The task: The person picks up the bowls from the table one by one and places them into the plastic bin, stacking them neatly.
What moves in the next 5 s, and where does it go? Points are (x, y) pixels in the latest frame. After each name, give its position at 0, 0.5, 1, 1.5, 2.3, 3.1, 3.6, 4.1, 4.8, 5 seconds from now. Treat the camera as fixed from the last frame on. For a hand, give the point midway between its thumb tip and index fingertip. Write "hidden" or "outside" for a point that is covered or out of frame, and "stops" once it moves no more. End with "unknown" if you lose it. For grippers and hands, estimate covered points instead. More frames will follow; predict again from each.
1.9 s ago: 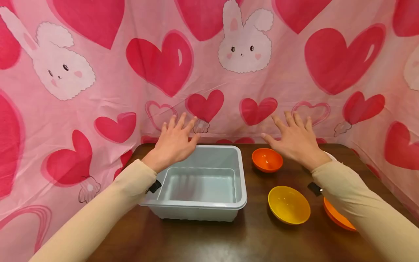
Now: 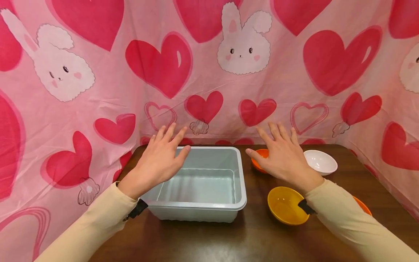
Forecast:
left hand: (187, 139) (179, 140) (172, 144) (166, 151) (148, 158) (142, 166) (145, 170) (146, 172) stops
right hand: (253, 139) (252, 142) (253, 147) (256, 153) (270, 166) (278, 187) (280, 201) (283, 206) (285, 207) (288, 207)

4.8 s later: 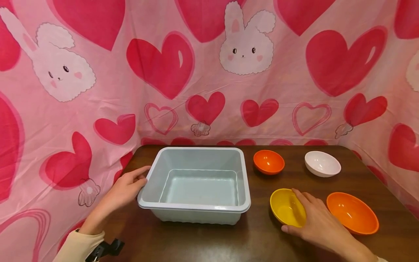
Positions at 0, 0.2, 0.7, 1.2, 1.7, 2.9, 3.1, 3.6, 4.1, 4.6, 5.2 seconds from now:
yellow bowl: (289, 207) (290, 207) (290, 207) (290, 206) (287, 207) (285, 200) (286, 199) (283, 193) (278, 186) (268, 177) (254, 168)
right hand: (289, 210) (291, 210) (291, 210) (291, 209) (289, 208) (288, 201) (288, 199) (285, 193) (281, 184) (271, 175) (256, 168)

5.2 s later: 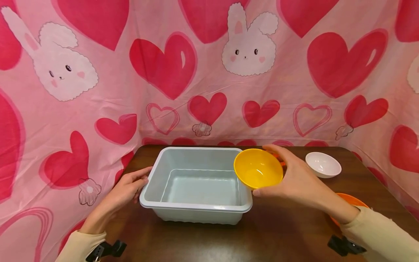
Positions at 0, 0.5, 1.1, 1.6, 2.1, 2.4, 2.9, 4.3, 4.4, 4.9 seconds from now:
yellow bowl: (259, 169) (248, 163) (233, 157) (216, 155) (202, 152) (194, 152) (187, 152) (176, 165) (175, 167) (176, 172)
right hand: (259, 168) (248, 162) (232, 157) (217, 153) (202, 150) (195, 149) (188, 149) (176, 164) (176, 165) (178, 170)

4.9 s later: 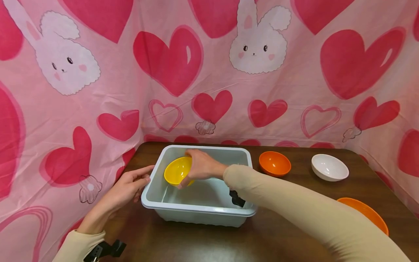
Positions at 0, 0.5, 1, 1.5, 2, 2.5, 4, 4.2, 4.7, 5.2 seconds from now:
yellow bowl: (179, 171) (181, 177) (181, 180) (181, 181) (181, 181) (181, 181) (185, 182) stops
right hand: (181, 170) (183, 176) (182, 179) (182, 180) (182, 180) (182, 183) (189, 180) (190, 178) (193, 178) (196, 182)

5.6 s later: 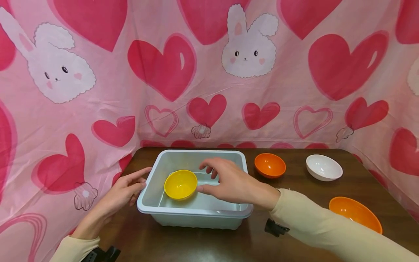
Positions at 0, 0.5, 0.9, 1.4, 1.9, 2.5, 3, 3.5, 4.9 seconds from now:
right hand: (198, 182) (212, 190) (223, 200) (233, 213) (242, 219) (259, 225) (270, 227) (292, 226) (351, 214)

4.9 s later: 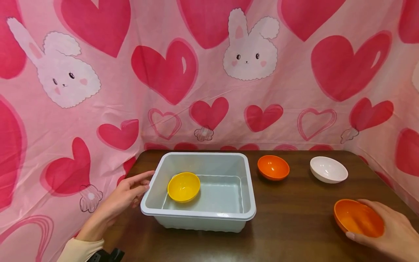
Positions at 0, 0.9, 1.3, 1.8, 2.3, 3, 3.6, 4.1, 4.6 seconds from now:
large orange bowl: (359, 219) (354, 220) (355, 220) (355, 221) (354, 222) (350, 219) (339, 215) (330, 210) (322, 206)
right hand: (356, 217) (354, 221) (356, 222) (356, 219) (355, 219) (352, 216) (343, 212) (335, 207) (328, 205)

